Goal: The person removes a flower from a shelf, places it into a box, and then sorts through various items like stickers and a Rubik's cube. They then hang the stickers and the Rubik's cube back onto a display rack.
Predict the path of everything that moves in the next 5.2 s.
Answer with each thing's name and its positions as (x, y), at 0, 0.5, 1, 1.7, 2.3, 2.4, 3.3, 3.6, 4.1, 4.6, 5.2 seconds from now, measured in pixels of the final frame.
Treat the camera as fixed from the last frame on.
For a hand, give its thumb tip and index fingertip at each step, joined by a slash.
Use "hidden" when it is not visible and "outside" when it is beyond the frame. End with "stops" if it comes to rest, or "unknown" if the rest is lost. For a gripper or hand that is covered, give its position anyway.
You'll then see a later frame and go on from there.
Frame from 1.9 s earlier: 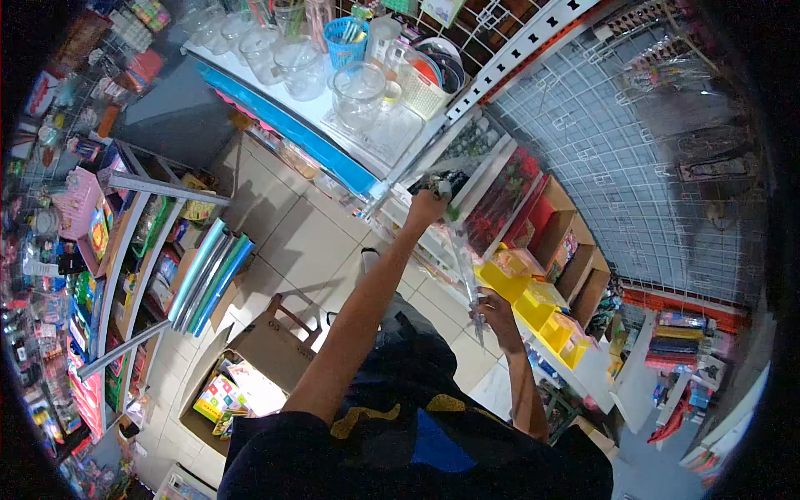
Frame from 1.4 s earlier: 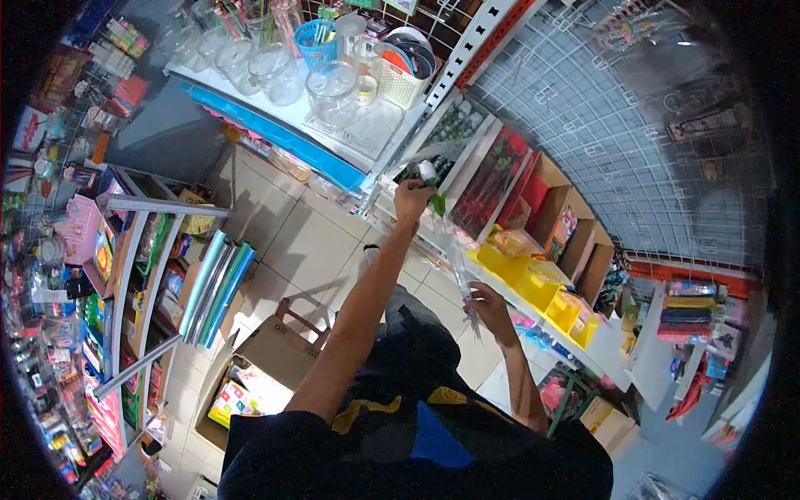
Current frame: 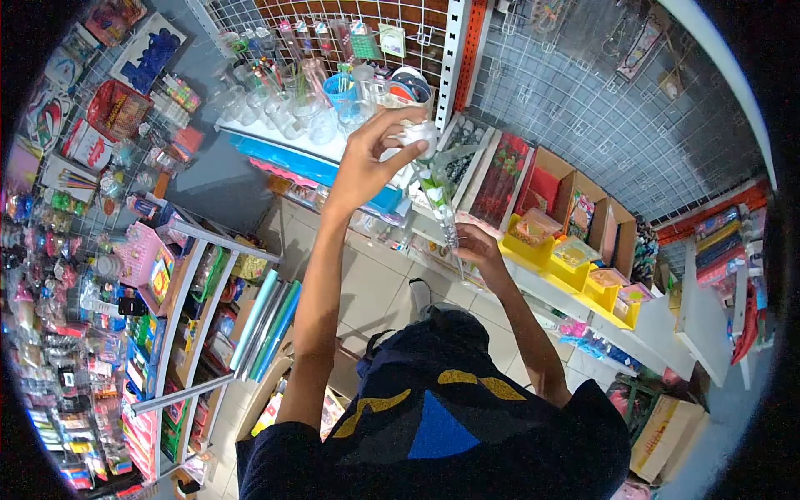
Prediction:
white rose in clear plastic sleeve: (436, 190) (442, 187) (442, 182) (403, 160) (395, 147) (391, 142) (388, 157) (383, 157) (381, 153) (379, 161) (380, 164)
left hand: (419, 148)/(422, 118) (417, 156)/(421, 135) (413, 158)/(413, 139) (438, 159)/(409, 130) (421, 159)/(404, 138) (417, 154)/(396, 135) (404, 168)/(385, 144) (391, 168)/(382, 142) (398, 164)/(380, 143) (396, 172)/(380, 146) (390, 173)/(379, 149)
right hand: (454, 253)/(452, 231) (461, 237)/(465, 214) (466, 228)/(471, 205) (422, 203)/(429, 177) (410, 146)/(389, 108) (405, 140)/(387, 102) (407, 150)/(390, 127) (402, 152)/(389, 128) (395, 139)/(387, 116) (396, 154)/(389, 130) (405, 163)/(393, 140)

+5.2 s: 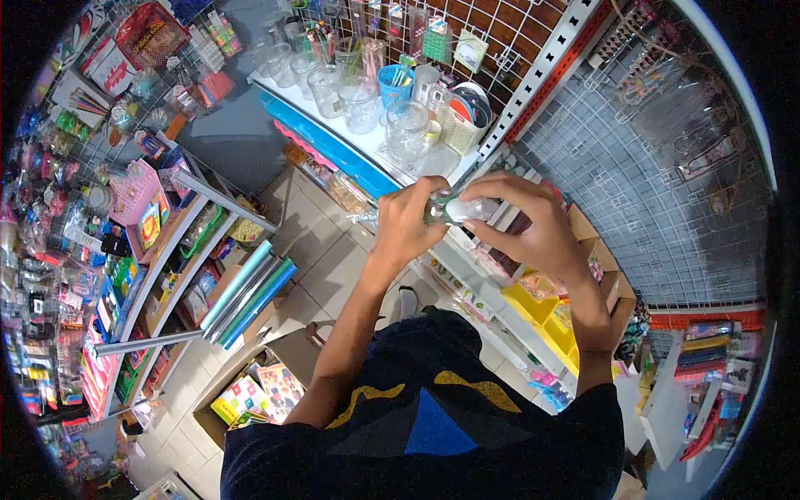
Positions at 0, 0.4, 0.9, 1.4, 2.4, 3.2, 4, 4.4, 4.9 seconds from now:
white rose in clear plastic sleeve: (442, 209) (448, 212) (448, 212) (450, 220) (443, 223) (435, 228) (415, 216) (392, 226) (441, 222)
left hand: (443, 214)/(443, 187) (445, 218)/(449, 192) (445, 216)/(446, 191) (449, 230)/(446, 202) (456, 230)/(448, 204) (444, 232)/(443, 205) (442, 214)/(425, 201) (339, 165)/(372, 154) (428, 195)/(422, 176)
right hand: (476, 226)/(474, 197) (484, 227)/(463, 201) (487, 225)/(468, 202) (481, 242)/(465, 208) (476, 237)/(459, 205) (473, 245)/(458, 220) (460, 240)/(447, 208) (417, 272)/(413, 250) (440, 266)/(435, 258)

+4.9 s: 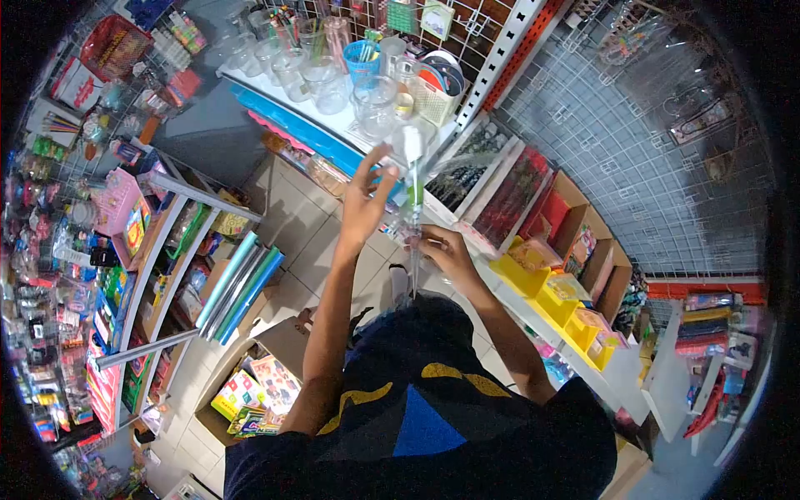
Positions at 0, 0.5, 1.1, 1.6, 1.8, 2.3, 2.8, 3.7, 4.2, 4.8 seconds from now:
white rose in clear plastic sleeve: (414, 197) (482, 244) (449, 193) (463, 192) (465, 181) hidden hidden hidden hidden hidden
clear plastic flower box cover: (468, 164) (469, 158) (470, 150) (471, 148) (471, 145) (463, 147) (467, 152) (469, 147) (469, 157) (470, 163)
left hand: (394, 171)/(387, 150) (440, 184)/(440, 160) (441, 163)/(440, 159) (443, 160)/(442, 155) (443, 163)/(438, 154) (447, 189)/(447, 185) (452, 205)/(454, 195) (452, 191)/(456, 182) (446, 215)/(450, 207) (465, 220)/(458, 222)
right hand: (415, 244)/(411, 236) (494, 280)/(487, 276) (444, 216)/(442, 219) (453, 200)/(468, 190) (457, 189)/(476, 178) (461, 172)/(473, 168) (465, 172)/(470, 171) (493, 170)/(481, 177) (483, 203)/(480, 206) (476, 213)/(475, 217)

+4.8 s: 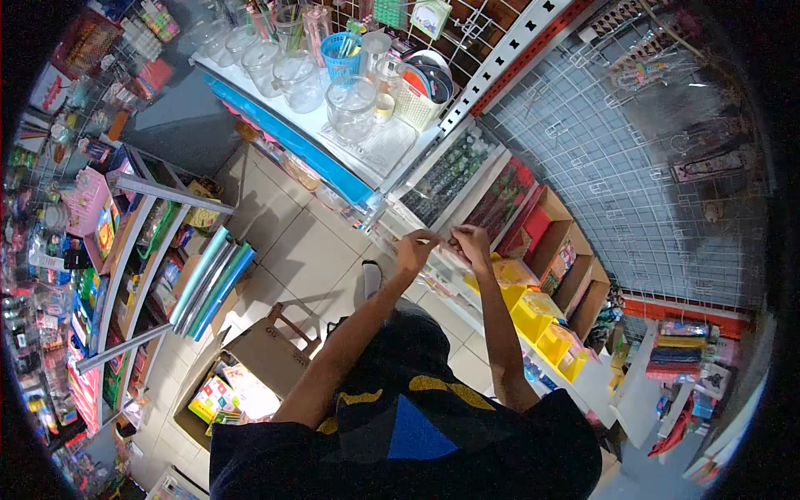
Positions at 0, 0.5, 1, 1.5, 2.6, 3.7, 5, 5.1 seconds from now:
left hand: (442, 238)/(434, 238) (437, 235)/(433, 238) (435, 237)/(432, 237) (435, 237)/(430, 237) (434, 236)/(427, 230) (432, 240)/(423, 229) (429, 230)/(408, 219) (434, 238)/(416, 226)
right hand: (453, 229)/(452, 231) (455, 232)/(459, 227) (441, 205)/(460, 199) (448, 200)/(457, 201) (448, 208)/(447, 211) (446, 213)/(440, 213) (458, 196)/(467, 184) (446, 218)/(449, 206)

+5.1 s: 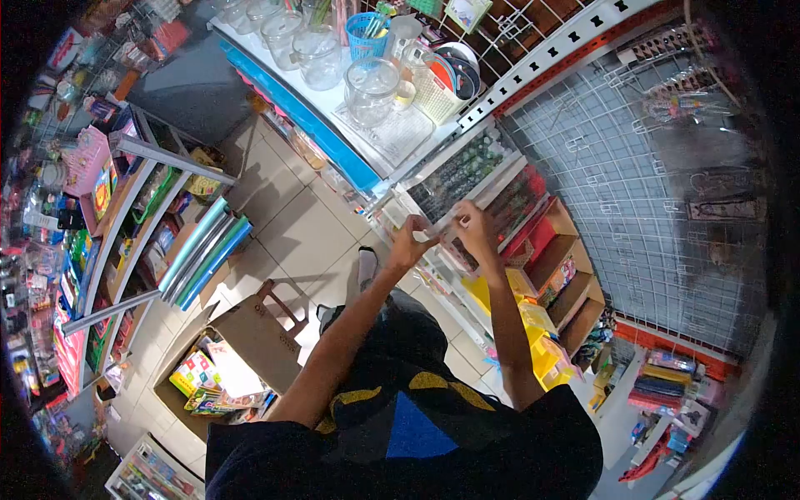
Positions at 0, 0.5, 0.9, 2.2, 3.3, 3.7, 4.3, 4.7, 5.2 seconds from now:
tan cartoon sticker pack with yellow header: hidden hidden hidden hidden (234, 405) (234, 405) (241, 393) (231, 411) (227, 420)
left hand: (439, 237)/(422, 222) (434, 239)/(433, 234) (433, 237)/(431, 235) (347, 276)/(342, 267) (247, 422)/(240, 422) (243, 391)/(247, 391) (244, 374)/(248, 395) (225, 403)/(221, 414) (223, 423)/(220, 424)
right hand: (454, 218)/(459, 206) (447, 230)/(450, 217) (443, 206)/(444, 193) (487, 201)/(493, 194) (290, 337)/(288, 331) (359, 327)/(360, 326) (380, 341)/(378, 341) (282, 365)/(279, 361) (236, 370)/(213, 374)

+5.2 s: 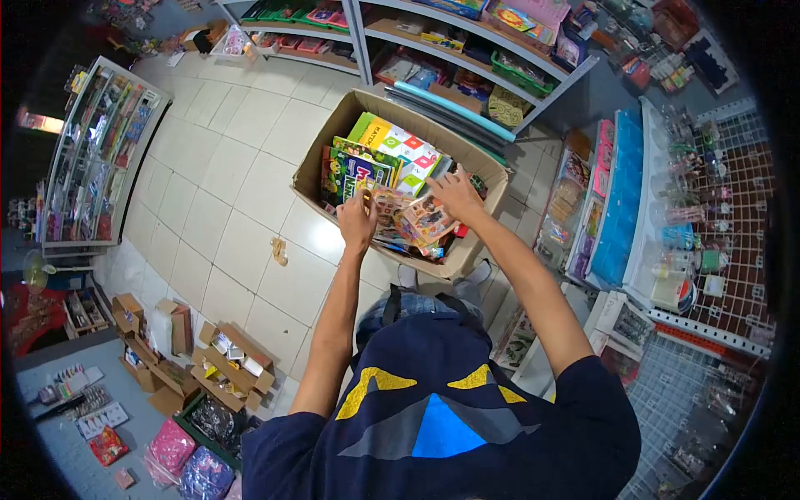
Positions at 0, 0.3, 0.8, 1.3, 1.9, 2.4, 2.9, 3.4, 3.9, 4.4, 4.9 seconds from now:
orange sticker pack with dressed figures: (431, 215) (431, 204) (463, 211) (466, 210) (466, 209) (466, 210) (468, 195) (459, 199) (477, 192) (510, 237) (551, 306)
tan cartoon sticker pack with yellow header: (391, 209) (399, 213) (400, 215) (401, 214) (401, 215) (404, 200) (413, 176) (408, 168) (469, 180) (520, 214) (572, 298)
left hand: (374, 201)/(369, 196) (372, 201)/(367, 195) (377, 217)/(367, 203) (375, 207)/(360, 192) (376, 200)/(355, 188) (378, 189)/(374, 182) (399, 163)/(399, 154) (391, 147)/(391, 139) (486, 161)/(479, 160) (529, 206)/(531, 190) (574, 257)/(590, 239)
right hand: (445, 206)/(429, 178) (459, 200)/(451, 190) (470, 217)/(473, 202) (472, 215)/(476, 204) (473, 212)/(477, 201) (473, 214)/(476, 203) (479, 205)/(478, 193) (473, 213)/(472, 201) (493, 200)/(503, 176) (515, 239)/(522, 223) (560, 317)/(569, 307)

